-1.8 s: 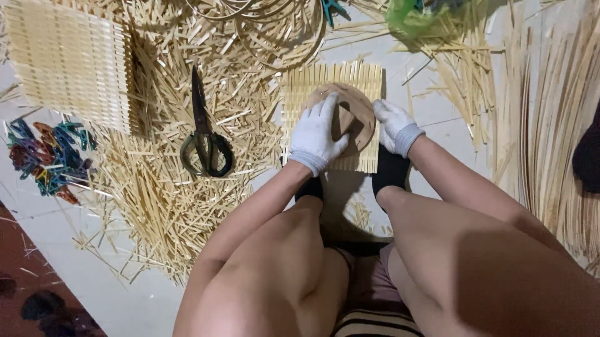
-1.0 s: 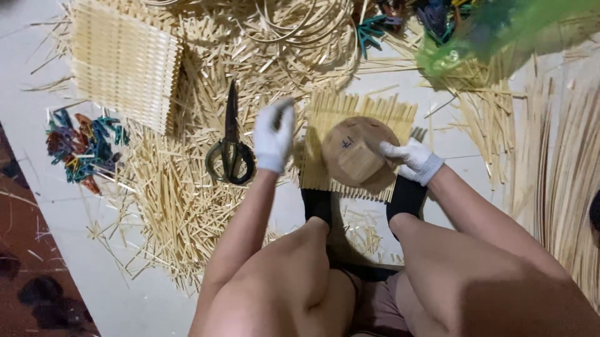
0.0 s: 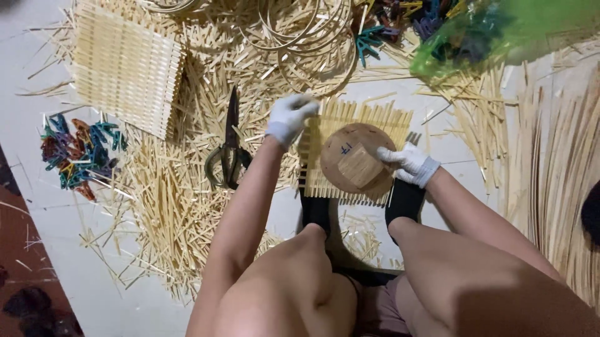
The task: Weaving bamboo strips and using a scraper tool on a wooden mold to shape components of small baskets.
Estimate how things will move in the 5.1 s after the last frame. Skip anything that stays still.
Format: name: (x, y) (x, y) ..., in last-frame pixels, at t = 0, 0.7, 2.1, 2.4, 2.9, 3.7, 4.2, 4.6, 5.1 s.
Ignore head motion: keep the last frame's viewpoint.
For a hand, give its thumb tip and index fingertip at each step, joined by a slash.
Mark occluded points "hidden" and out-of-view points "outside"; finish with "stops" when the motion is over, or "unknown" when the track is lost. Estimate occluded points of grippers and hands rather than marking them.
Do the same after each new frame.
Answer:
square woven bamboo mat: (354, 152) (356, 151) (353, 142) (354, 138) (354, 130) (355, 124) (363, 133) stops
small bunch of bamboo strips: (294, 145) (296, 142) (157, 184) hidden hidden hidden hidden hidden hidden
left hand: (317, 106)/(317, 106) (318, 104)/(318, 98) (150, 184)/(125, 187) (222, 148)/(210, 140) (329, 158)/(344, 138) (336, 163)/(350, 133) (338, 135)/(346, 111) (344, 125)/(337, 88) (343, 123)/(336, 94)
right hand: (381, 152)/(373, 144) (382, 149)/(374, 140) (376, 155)/(350, 146) (373, 155)/(352, 156) (384, 156)/(368, 130) (369, 170)/(366, 128) (375, 142)/(373, 102) (377, 142)/(377, 84) (376, 139)/(376, 90)

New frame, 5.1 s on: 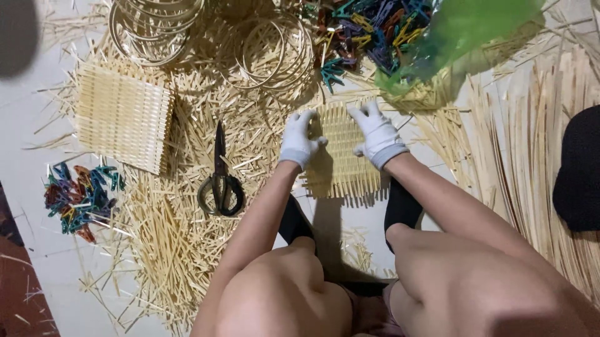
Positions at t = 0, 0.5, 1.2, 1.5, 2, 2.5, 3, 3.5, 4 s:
square woven bamboo mat: (343, 150) (339, 141) (336, 140) (338, 146) (341, 143) (344, 150) (343, 147) (346, 144) (341, 139)
bamboo ring: (291, 98) (291, 98) (291, 98) (291, 98) (291, 98) (291, 98) (291, 98) (289, 93) (332, 126)
left hand: (325, 142)/(316, 117) (347, 183)/(336, 141) (344, 181)/(338, 145) (349, 180)/(340, 143) (342, 175)/(339, 142) (324, 156)/(306, 146) (322, 152)/(306, 147) (268, 82)/(266, 67) (295, 166)/(305, 157)
right hand: (356, 153)/(350, 110) (356, 186)/(350, 130) (346, 173)/(348, 134) (325, 130)/(326, 111) (349, 140)/(356, 121) (363, 152)/(379, 142) (366, 149)/(381, 135) (363, 153)/(343, 143) (379, 105)/(368, 96)

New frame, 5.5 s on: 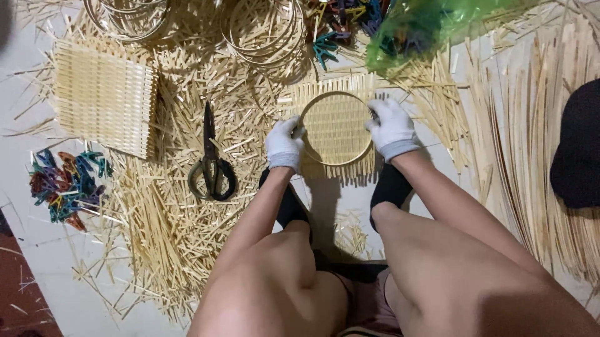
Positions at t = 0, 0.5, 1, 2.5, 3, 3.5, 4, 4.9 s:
square woven bamboo mat: (335, 128) (335, 128) (335, 128) (342, 163) (341, 165) (339, 168) (337, 168) (345, 172)
bamboo ring: (337, 128) (339, 130) (340, 158) (343, 160) (342, 161) (340, 159) (339, 158) (346, 161)
bamboo ring: (289, 86) (289, 86) (289, 86) (289, 86) (289, 86) (289, 86) (289, 86) (306, 117)
left hand: (302, 130)/(299, 120) (306, 134)/(298, 120) (308, 156)/(303, 138) (318, 137)/(325, 128) (327, 134)/(338, 125) (331, 125)/(335, 119) (333, 121)/(334, 120) (294, 148)/(300, 140)
right hand: (369, 124)/(370, 106) (371, 124)/(371, 104) (370, 151)/(372, 133) (362, 134)/(351, 126) (357, 131)/(349, 125) (340, 118)/(350, 120) (339, 118)/(342, 125) (315, 132)/(318, 132)

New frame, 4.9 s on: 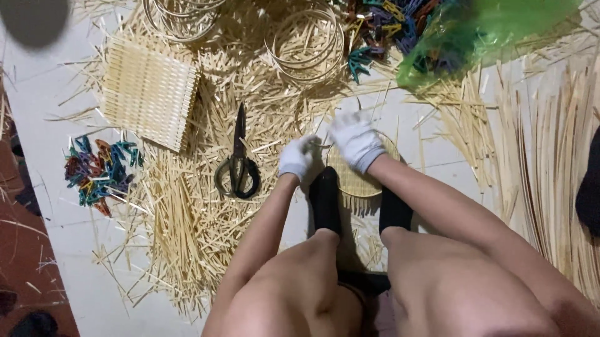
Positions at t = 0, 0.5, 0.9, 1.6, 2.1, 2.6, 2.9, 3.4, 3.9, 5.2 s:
square woven bamboo mat: (361, 173) (360, 173) (357, 176) (360, 159) (357, 171) (355, 171) (356, 173) (357, 170) (355, 171) (356, 134)
bamboo ring: (362, 164) (363, 165) (358, 167) (360, 162) (358, 170) (355, 165) (357, 168) (360, 168) (356, 169) (358, 138)
bamboo ring: (328, 117) (300, 46) (292, 61) (292, 61) hidden hidden hidden hidden hidden hidden
left hand: (311, 148)/(317, 141) (244, 127)/(245, 121) (332, 198)/(333, 199) (343, 138)/(339, 139) (347, 143)/(346, 136) (343, 130)/(343, 124) (344, 132)/(341, 133) (331, 150)/(331, 143) (331, 149)/(332, 147) (335, 141)/(335, 132)
right hand: (334, 133)/(337, 134) (319, 161)/(324, 158) (309, 157)/(316, 146) (388, 139)/(390, 138) (359, 139)/(354, 133) (350, 124)/(355, 125) (350, 130)/(349, 132) (349, 127)/(356, 126) (350, 127)/(359, 139) (370, 141)/(375, 127)

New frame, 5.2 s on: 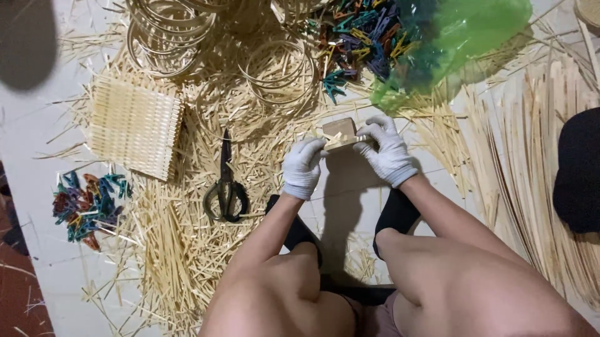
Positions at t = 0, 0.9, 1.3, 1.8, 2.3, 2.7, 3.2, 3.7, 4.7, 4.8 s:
square woven bamboo mat: (343, 144) (345, 157) (340, 99) (344, 114) (332, 155) (333, 159) (333, 159) (348, 157) (396, 177) (392, 181)
round wooden mold: (340, 134) (345, 162) (342, 104) (343, 117) (328, 158) (332, 159) (332, 159) (347, 156) (370, 173) (366, 177)
bamboo ring: (345, 148) (347, 162) (342, 104) (345, 117) (332, 159) (334, 162) (334, 162) (351, 165) (405, 189) (401, 191)
black scissors: (226, 182) (226, 182) (226, 182) (226, 182) (226, 182) (231, 197) (185, 322) outside outside outside
left hand: (323, 151)/(322, 143) (303, 197)/(303, 189) (297, 197)/(299, 188) (297, 199)/(298, 189) (288, 196)/(288, 188) (245, 199)/(221, 197) (232, 273)/(224, 272) outside (335, 266)/(317, 258) (344, 259)/(327, 250)
right hand: (357, 149)/(360, 136) (339, 177)/(342, 146) (318, 126)/(336, 90) (324, 137)/(341, 127) (310, 172)/(317, 136) (446, 182)/(444, 158) (388, 206)/(363, 187) (384, 159)/(371, 156) (405, 203)/(391, 189) (401, 207)/(388, 194)

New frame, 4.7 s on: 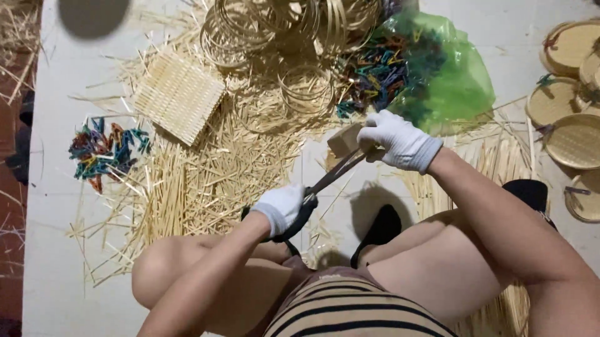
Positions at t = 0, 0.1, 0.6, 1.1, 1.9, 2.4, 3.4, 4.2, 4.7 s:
square woven bamboo mat: (367, 142) (365, 145) (365, 129) (355, 129) (359, 117) (370, 128) (354, 131) (365, 126) (360, 123)
round wooden mold: (351, 141) (347, 144) (345, 138) (339, 133) (344, 118) (354, 131) (343, 128) (351, 123) (346, 113)
bamboo ring: (372, 148) (369, 150) (369, 136) (358, 136) (362, 124) (371, 134) (360, 134) (370, 129) (364, 127)
black scissors: (314, 190) (315, 191) (318, 181) (315, 180) (319, 178) (312, 181) (317, 182) stops
left hand: (315, 200)/(299, 201) (321, 199)/(306, 200) (318, 195)/(307, 198) (318, 189)/(314, 185) (321, 187)/(312, 194) (318, 200)/(310, 197) (321, 191)/(312, 194) (323, 195)/(313, 195) (323, 189)/(312, 192)
right hand: (370, 161)/(364, 147) (367, 165)/(361, 150) (360, 153)/(360, 101) (363, 140)/(361, 107) (353, 147)/(360, 93) (378, 139)/(368, 103) (351, 151)/(352, 102) (367, 144)/(366, 106) (354, 146)/(361, 85)

